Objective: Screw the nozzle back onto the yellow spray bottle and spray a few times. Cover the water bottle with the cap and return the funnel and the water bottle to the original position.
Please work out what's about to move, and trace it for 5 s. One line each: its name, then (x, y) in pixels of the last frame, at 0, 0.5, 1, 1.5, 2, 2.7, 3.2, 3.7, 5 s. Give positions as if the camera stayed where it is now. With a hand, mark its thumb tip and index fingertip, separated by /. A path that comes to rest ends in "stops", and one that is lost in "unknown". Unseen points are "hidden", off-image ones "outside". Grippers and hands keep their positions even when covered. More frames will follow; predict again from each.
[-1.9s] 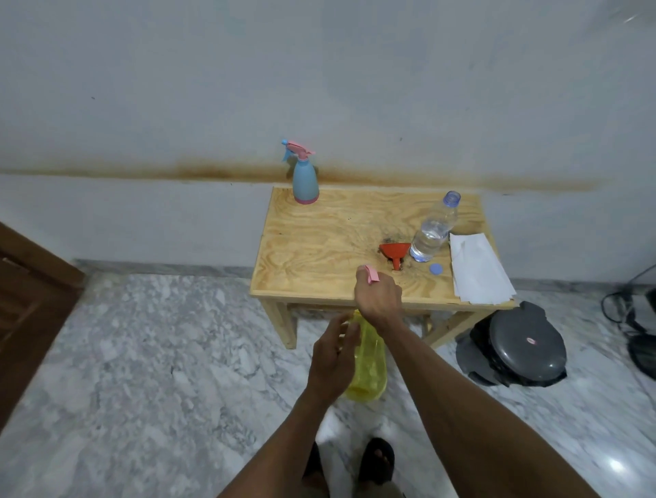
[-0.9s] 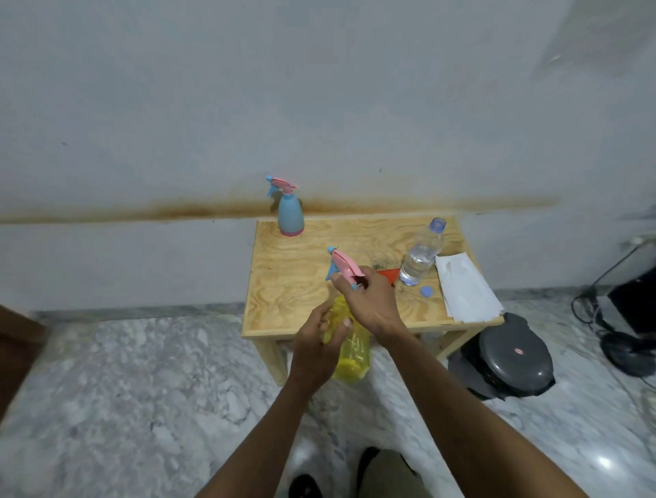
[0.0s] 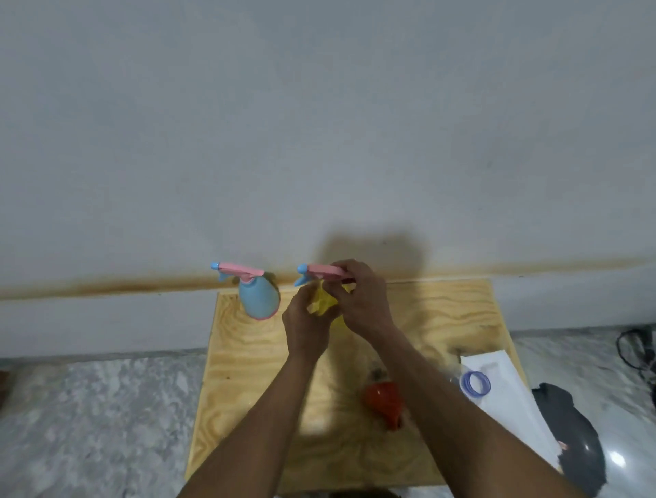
yellow spray bottle: (324, 296) (325, 290) (331, 293) (334, 287) stops
clear plastic water bottle: (463, 388) (463, 388) (463, 388) (463, 388) (446, 388) (442, 388) (448, 393) (444, 392) (441, 392)
blue bottle cap: hidden hidden hidden hidden (451, 419) (522, 376) (486, 387) (490, 390) (484, 386)
left hand: (342, 307)/(325, 287) (340, 293)/(327, 276) (335, 323)/(311, 300) (382, 428)/(362, 395) (494, 410)/(459, 365) (488, 406)/(455, 370) (509, 416)/(458, 373) (497, 412)/(454, 371) (483, 412)/(447, 375)
right hand: (327, 285)/(330, 269) (333, 276)/(335, 261) (347, 293)/(357, 266) (426, 446)/(426, 445) (448, 427)/(451, 417) (516, 382)/(514, 365) (484, 398)/(472, 367) (484, 398)/(481, 372) (474, 397)/(478, 372)

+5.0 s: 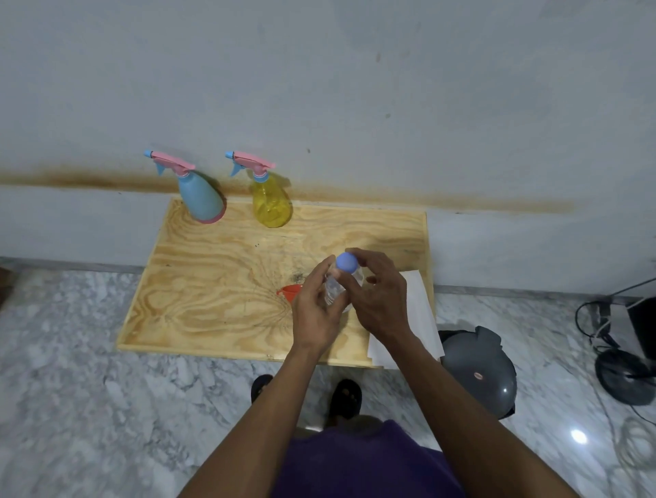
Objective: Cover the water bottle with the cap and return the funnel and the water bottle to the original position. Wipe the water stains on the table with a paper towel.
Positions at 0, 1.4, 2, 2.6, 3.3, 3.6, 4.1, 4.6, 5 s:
clear plastic water bottle: (337, 286) (340, 286) (340, 281) (397, 203) (398, 190) stops
blue bottle cap: (346, 262) (347, 261) (357, 252) (416, 165) (416, 152) stops
red funnel: (290, 293) (289, 284) (283, 251) (342, 210) (354, 216) stops
left hand: (346, 287)/(330, 260) (286, 288)/(276, 285) (276, 250)/(267, 239) (340, 199)/(335, 192) (361, 209)/(352, 201) (362, 212)/(351, 203) (349, 238)/(336, 229) (325, 325)/(320, 310) (350, 334)/(338, 312)
right hand: (337, 270)/(347, 253) (337, 271)/(350, 252) (343, 255)/(361, 245) (404, 167)/(420, 160) (405, 156)/(423, 146) (402, 159)/(422, 148) (415, 249)/(428, 240) (393, 318)/(409, 305) (396, 323)/(404, 315)

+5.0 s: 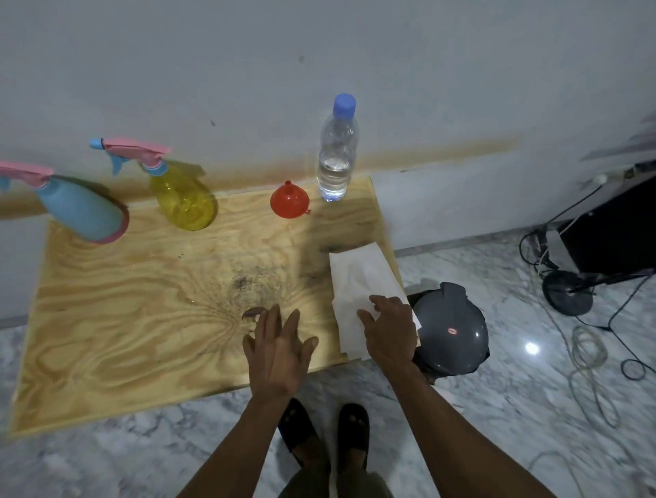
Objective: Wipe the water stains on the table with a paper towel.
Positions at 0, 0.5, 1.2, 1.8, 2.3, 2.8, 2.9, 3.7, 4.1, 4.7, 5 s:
white paper towel: (364, 287) (365, 298) (362, 302) (319, 287) (289, 293) (291, 292) (284, 289) (193, 272) (126, 281) (101, 325) (168, 296)
left hand: (316, 334)/(297, 311) (328, 339)/(303, 311) (327, 339)/(302, 311) (286, 344)/(272, 321) (139, 354)/(139, 339) (123, 356)/(118, 341) (118, 354)/(107, 340) (85, 354)/(56, 338) (59, 367)/(45, 348) (46, 381)/(34, 362) (55, 383)/(36, 364)
right hand: (365, 308)/(371, 295) (379, 296)/(378, 298) (394, 276)/(398, 278) (326, 268)/(340, 249) (243, 281)/(253, 269) (263, 287)/(290, 267) (258, 284)/(282, 264) (153, 270)/(173, 245) (77, 289)/(92, 259) (72, 353)/(76, 329) (155, 328)/(162, 298)

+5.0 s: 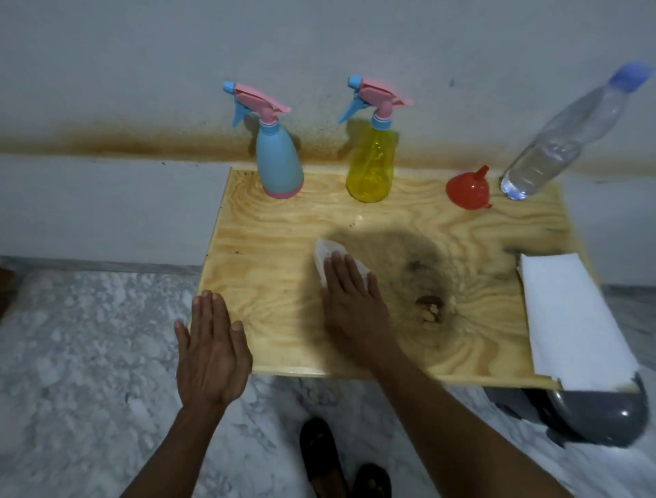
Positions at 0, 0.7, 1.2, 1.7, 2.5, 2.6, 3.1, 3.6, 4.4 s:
white paper towel: (338, 263) (437, 311) (263, 292) (327, 329) (519, 369) (571, 389) outside outside outside
left hand: (233, 323)/(211, 300) (229, 327)/(212, 297) (205, 327)/(203, 295) (262, 347)/(249, 310) (434, 390)/(396, 337) (488, 408)/(443, 343) outside outside outside
right hand: (328, 292)/(332, 264) (405, 332)/(430, 314) (249, 323)/(258, 287) (330, 380)/(326, 330) (533, 398)/(519, 395) (590, 413)/(570, 419) outside outside outside

